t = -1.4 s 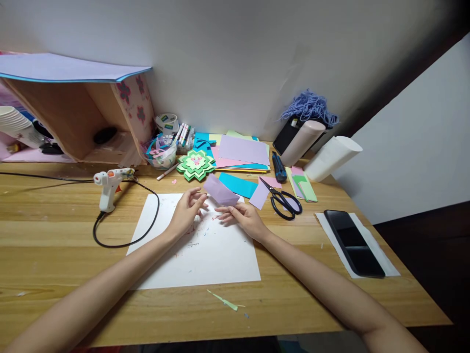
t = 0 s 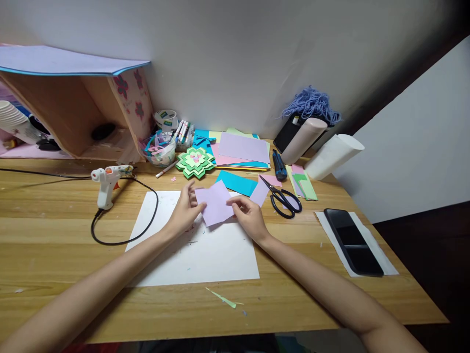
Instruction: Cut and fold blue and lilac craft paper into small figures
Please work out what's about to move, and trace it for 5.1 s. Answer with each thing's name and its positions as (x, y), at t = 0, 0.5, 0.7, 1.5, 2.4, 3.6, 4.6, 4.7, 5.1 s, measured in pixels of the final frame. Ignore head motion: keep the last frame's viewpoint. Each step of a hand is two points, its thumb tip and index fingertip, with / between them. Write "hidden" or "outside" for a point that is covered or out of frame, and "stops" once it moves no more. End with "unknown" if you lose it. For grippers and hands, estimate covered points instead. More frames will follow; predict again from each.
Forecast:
lilac paper square: (215, 203) (213, 202) (213, 202) (214, 203) (214, 201) (215, 203) (222, 217) (221, 215) (226, 215)
left hand: (208, 201)/(198, 180) (216, 223)/(218, 220) (215, 221)/(216, 222) (210, 211)/(202, 213) (210, 212)/(200, 209) (216, 215)/(206, 210) (216, 212)/(216, 215) (216, 207)/(215, 213) (218, 218)/(222, 210)
right hand: (233, 203)/(228, 200) (228, 222)/(223, 210) (229, 222)/(228, 216) (227, 211)/(232, 214) (224, 216)/(215, 213) (230, 220)/(224, 220) (232, 210)/(230, 211) (234, 206)/(234, 208) (231, 202)/(235, 209)

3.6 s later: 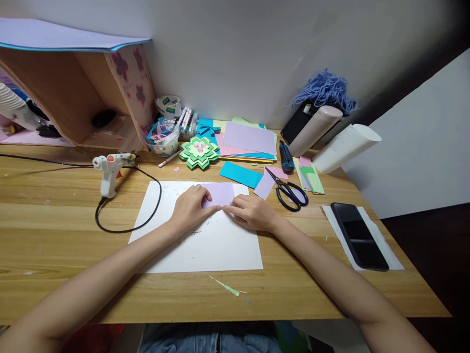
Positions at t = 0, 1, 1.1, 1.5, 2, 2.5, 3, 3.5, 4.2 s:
lilac paper square: (219, 194) (227, 208) (226, 206) (230, 207) (227, 210) stops
left hand: (219, 206)/(209, 201) (220, 203)/(220, 206) (221, 197)/(220, 203) (222, 209)/(226, 201) (224, 212)/(224, 200) (224, 212)/(228, 199) (224, 212)/(227, 200) (224, 213)/(226, 202) (223, 213)/(223, 208)
right hand: (234, 211)/(227, 211) (237, 201)/(234, 203) (239, 197)/(239, 199) (235, 194)/(239, 200) (234, 204)/(225, 199) (231, 206)/(225, 199) (231, 206)/(225, 199) (231, 207)/(225, 202) (230, 213)/(236, 212)

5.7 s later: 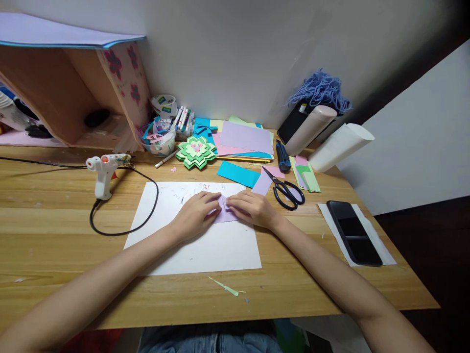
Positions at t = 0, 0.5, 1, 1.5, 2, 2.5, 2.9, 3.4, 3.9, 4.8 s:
lilac paper square: (224, 211) (218, 209) (221, 212) (222, 212) (222, 212) (222, 211) (221, 211) (221, 212) (221, 210) (221, 200)
left hand: (218, 211)/(220, 211) (215, 203)/(209, 199) (213, 204)/(221, 199) (214, 206)/(220, 201) (212, 210)/(218, 202) (217, 218)/(213, 219) (216, 211)/(209, 217) (216, 208)/(215, 205) (217, 208)/(214, 198) (215, 209)/(216, 210)
right hand: (233, 208)/(229, 207) (229, 211)/(223, 208) (228, 208)/(224, 206) (228, 208)/(225, 206) (227, 208)/(222, 205) (225, 208)/(226, 210) (223, 209)/(222, 205) (223, 208)/(219, 196) (223, 208)/(221, 198) (230, 208)/(227, 208)

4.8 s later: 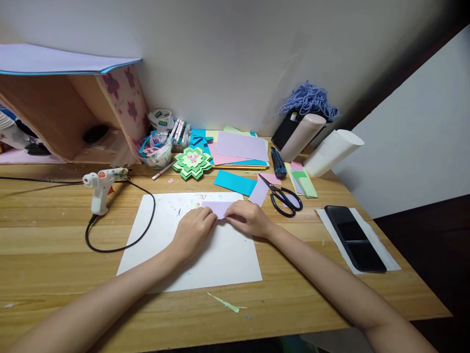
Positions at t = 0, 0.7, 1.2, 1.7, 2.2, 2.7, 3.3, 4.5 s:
left hand: (213, 220)/(214, 220) (215, 214)/(209, 216) (217, 219)/(218, 220) (216, 212)/(212, 217) (216, 212)/(209, 218) (215, 213)/(210, 211) (221, 223)/(227, 211) (215, 210)/(220, 209)
right hand: (228, 218)/(225, 218) (226, 212)/(229, 215) (227, 220)/(227, 221) (224, 212)/(230, 215) (224, 212)/(232, 215) (226, 217)/(220, 218) (232, 218)/(226, 216) (226, 210)/(222, 205)

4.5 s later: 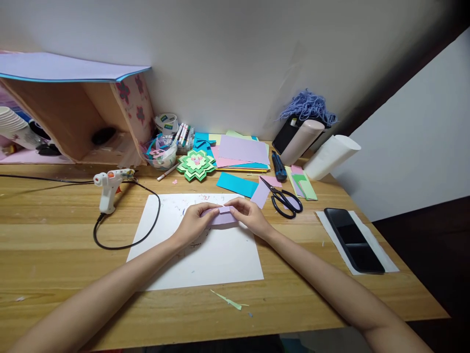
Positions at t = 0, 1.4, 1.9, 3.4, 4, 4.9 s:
lilac paper square: (223, 215) (226, 224) (226, 220) (221, 208) (215, 212) (216, 231)
left hand: (219, 210)/(223, 209) (226, 221)/(225, 215) (222, 213)/(222, 209) (213, 209)/(221, 196) (207, 197)/(212, 195) (212, 219)/(216, 214)
right hand: (229, 210)/(225, 206) (227, 210)/(229, 214) (230, 207)/(230, 211) (230, 210)/(228, 201) (228, 211)/(224, 203) (227, 215)/(240, 226)

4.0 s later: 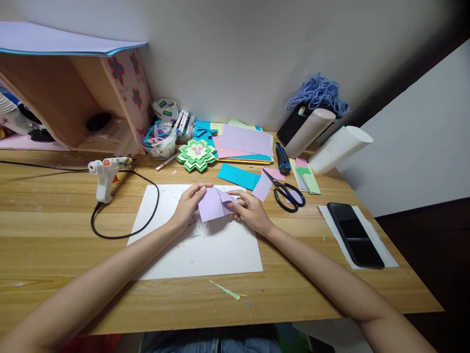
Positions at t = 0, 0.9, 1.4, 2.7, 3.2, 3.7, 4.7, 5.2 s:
lilac paper square: (215, 204) (216, 223) (215, 204) (224, 205) (221, 204) (226, 188) (221, 193) (218, 192)
left hand: (208, 188)/(213, 187) (212, 211)/(217, 206) (209, 191)/(211, 181) (215, 199)/(214, 200) (206, 194)/(215, 191) (212, 193)/(213, 199) (207, 188)/(206, 200) (202, 186)/(203, 193)
right hand: (229, 204)/(225, 195) (228, 207)/(241, 218) (231, 202)/(233, 210) (234, 199)/(235, 200) (236, 195)/(229, 197) (253, 185)/(236, 195) (242, 194)/(242, 197) (243, 205)/(240, 205)

